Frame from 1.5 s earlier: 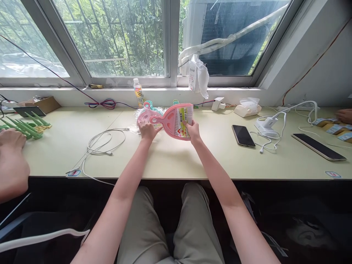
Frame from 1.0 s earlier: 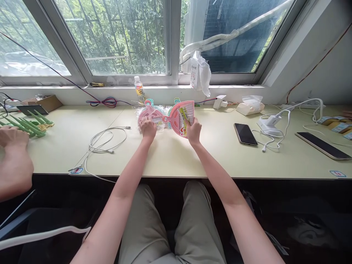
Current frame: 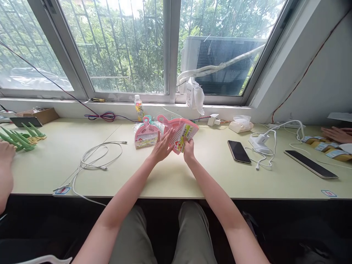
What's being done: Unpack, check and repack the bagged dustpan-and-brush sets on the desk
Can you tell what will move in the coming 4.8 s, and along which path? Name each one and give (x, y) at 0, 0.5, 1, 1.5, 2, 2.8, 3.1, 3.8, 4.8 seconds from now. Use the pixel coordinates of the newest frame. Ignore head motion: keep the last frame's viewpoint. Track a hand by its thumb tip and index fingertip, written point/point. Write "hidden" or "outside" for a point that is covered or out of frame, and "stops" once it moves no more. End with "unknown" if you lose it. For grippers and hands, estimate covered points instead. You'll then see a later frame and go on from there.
pink dustpan-and-brush set: (180, 133) (178, 132) (178, 132) (180, 133) (181, 135) (182, 130) (183, 132) (167, 145) (166, 149)
clear plastic bag: (175, 128) (176, 128) (177, 128) (179, 129) (181, 131) (182, 127) (182, 128) (165, 144) (164, 148)
left hand: (173, 143)/(172, 128) (168, 133)/(176, 131) (174, 138)/(180, 137) (180, 144)/(173, 131) (178, 144)/(175, 134) (184, 148)/(182, 141) (173, 138)/(159, 128) (170, 137)/(168, 135) (164, 138)/(167, 137)
right hand: (184, 135)/(185, 135) (183, 133)/(185, 134) (185, 132)/(185, 132) (187, 135)/(188, 136) (193, 133)/(194, 134) (186, 134)/(190, 132) (186, 135)/(191, 133) (169, 144)/(172, 139) (168, 147)/(169, 139)

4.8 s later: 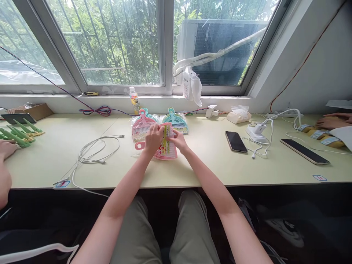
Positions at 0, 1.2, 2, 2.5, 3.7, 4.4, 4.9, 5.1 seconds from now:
pink dustpan-and-brush set: (163, 142) (167, 135) (167, 136) (166, 136) (169, 133) (177, 126) (174, 124) (172, 123)
clear plastic bag: (161, 140) (165, 134) (165, 133) (165, 133) (167, 131) (175, 123) (173, 120) (172, 119)
left hand: (160, 131)/(164, 130) (162, 129)/(165, 125) (167, 133)/(172, 131) (168, 133)/(172, 127) (170, 135)/(175, 128) (173, 135)/(173, 134) (169, 128)/(169, 123) (170, 131)/(169, 126)
right hand: (164, 139)/(166, 132) (168, 134)/(173, 128) (168, 134)/(173, 129) (168, 134)/(172, 129) (171, 131)/(175, 127) (180, 128)/(185, 127) (180, 127)/(185, 125) (177, 128)/(183, 125)

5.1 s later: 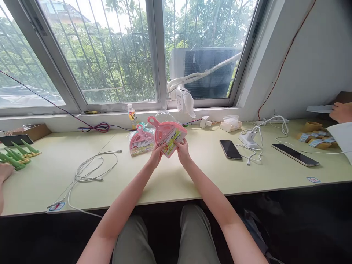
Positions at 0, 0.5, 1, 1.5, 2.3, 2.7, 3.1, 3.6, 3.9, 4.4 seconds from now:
pink dustpan-and-brush set: (169, 136) (171, 137) (173, 135) (176, 137) (166, 139) (163, 142) (162, 144) (163, 142) (165, 140) (172, 137)
clear plastic bag: (168, 133) (171, 133) (173, 133) (176, 136) (166, 139) (163, 142) (162, 144) (163, 142) (165, 140) (172, 137)
left hand: (168, 143)/(166, 139) (170, 146)/(168, 140) (173, 149)/(174, 143) (173, 146)/(173, 144) (156, 143)/(155, 141) unknown
right hand: (174, 140)/(179, 137) (174, 140)/(179, 138) (176, 139)/(180, 138) (178, 141)/(182, 140) (179, 144)/(177, 141) (179, 142)/(176, 143) (177, 143)/(175, 143) (175, 142)/(174, 144) (177, 142)/(177, 139) (180, 141)/(180, 139)

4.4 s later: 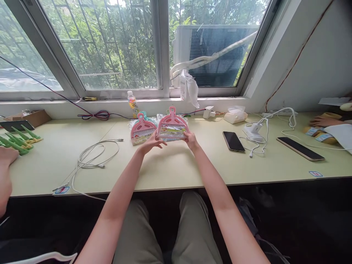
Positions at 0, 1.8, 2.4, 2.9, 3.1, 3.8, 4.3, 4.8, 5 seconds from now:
pink dustpan-and-brush set: (173, 127) (169, 124) (173, 126) (193, 125) (199, 125) (205, 123) stops
clear plastic bag: (173, 127) (169, 124) (173, 126) (193, 125) (199, 125) (205, 123) stops
left hand: (165, 140)/(164, 131) (161, 132)/(158, 129) (161, 135)/(160, 136) (161, 137)/(162, 139) (158, 136)/(160, 138) (157, 135)/(160, 137) (157, 136)/(159, 136) (160, 127)/(153, 120) (159, 128)/(154, 123)

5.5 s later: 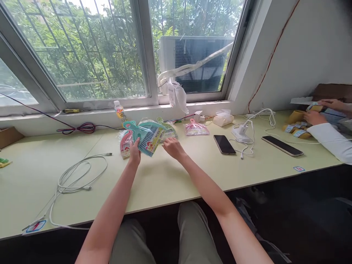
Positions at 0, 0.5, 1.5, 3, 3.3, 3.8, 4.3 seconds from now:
teal dustpan: (147, 137) (151, 139) (157, 141) (164, 139) (162, 147) (160, 155) (164, 153)
small teal brush: (147, 137) (151, 139) (158, 141) (165, 139) (163, 148) (160, 156) hidden
clear plastic bag: (150, 136) (153, 137) (144, 129) (98, 166) stops
colorful paper label card: (155, 140) (158, 143) (167, 145) (173, 141) (196, 147) stops
left hand: (139, 139)/(139, 136) (142, 139)/(138, 134) (136, 136)/(137, 135) (154, 139)/(159, 140) (150, 142)/(150, 141) (156, 146)/(156, 141) (152, 145)/(155, 144)
right hand: (163, 147)/(164, 148) (168, 142)/(163, 143) (164, 141)/(167, 137) (170, 138)/(173, 135) (193, 143)/(196, 136) (158, 146)/(159, 145) unknown

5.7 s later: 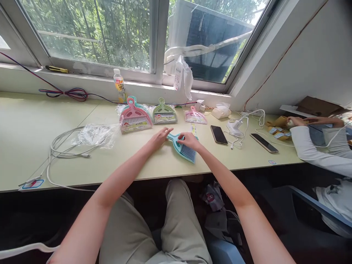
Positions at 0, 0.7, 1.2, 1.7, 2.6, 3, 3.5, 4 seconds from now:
teal dustpan: (183, 147) (180, 141) (176, 133) (169, 129) (155, 122) (152, 117) (157, 121) (160, 121)
small teal brush: (184, 149) (180, 139) (177, 132) (170, 129) (156, 123) (152, 117) (157, 121) (160, 121)
colorful paper label card: (195, 133) (195, 133) (195, 133) (195, 142) (189, 97) (161, 119) (162, 126) (165, 125)
left hand: (167, 139)/(173, 130) (164, 128)/(162, 117) (169, 130)/(162, 124) unknown
right hand: (178, 141)/(178, 140) (175, 131)/(176, 124) (172, 125)/(171, 119) (194, 162)/(193, 151) (183, 108)/(182, 107) (154, 131)/(152, 126) (165, 125)/(169, 118) (166, 125)/(166, 123)

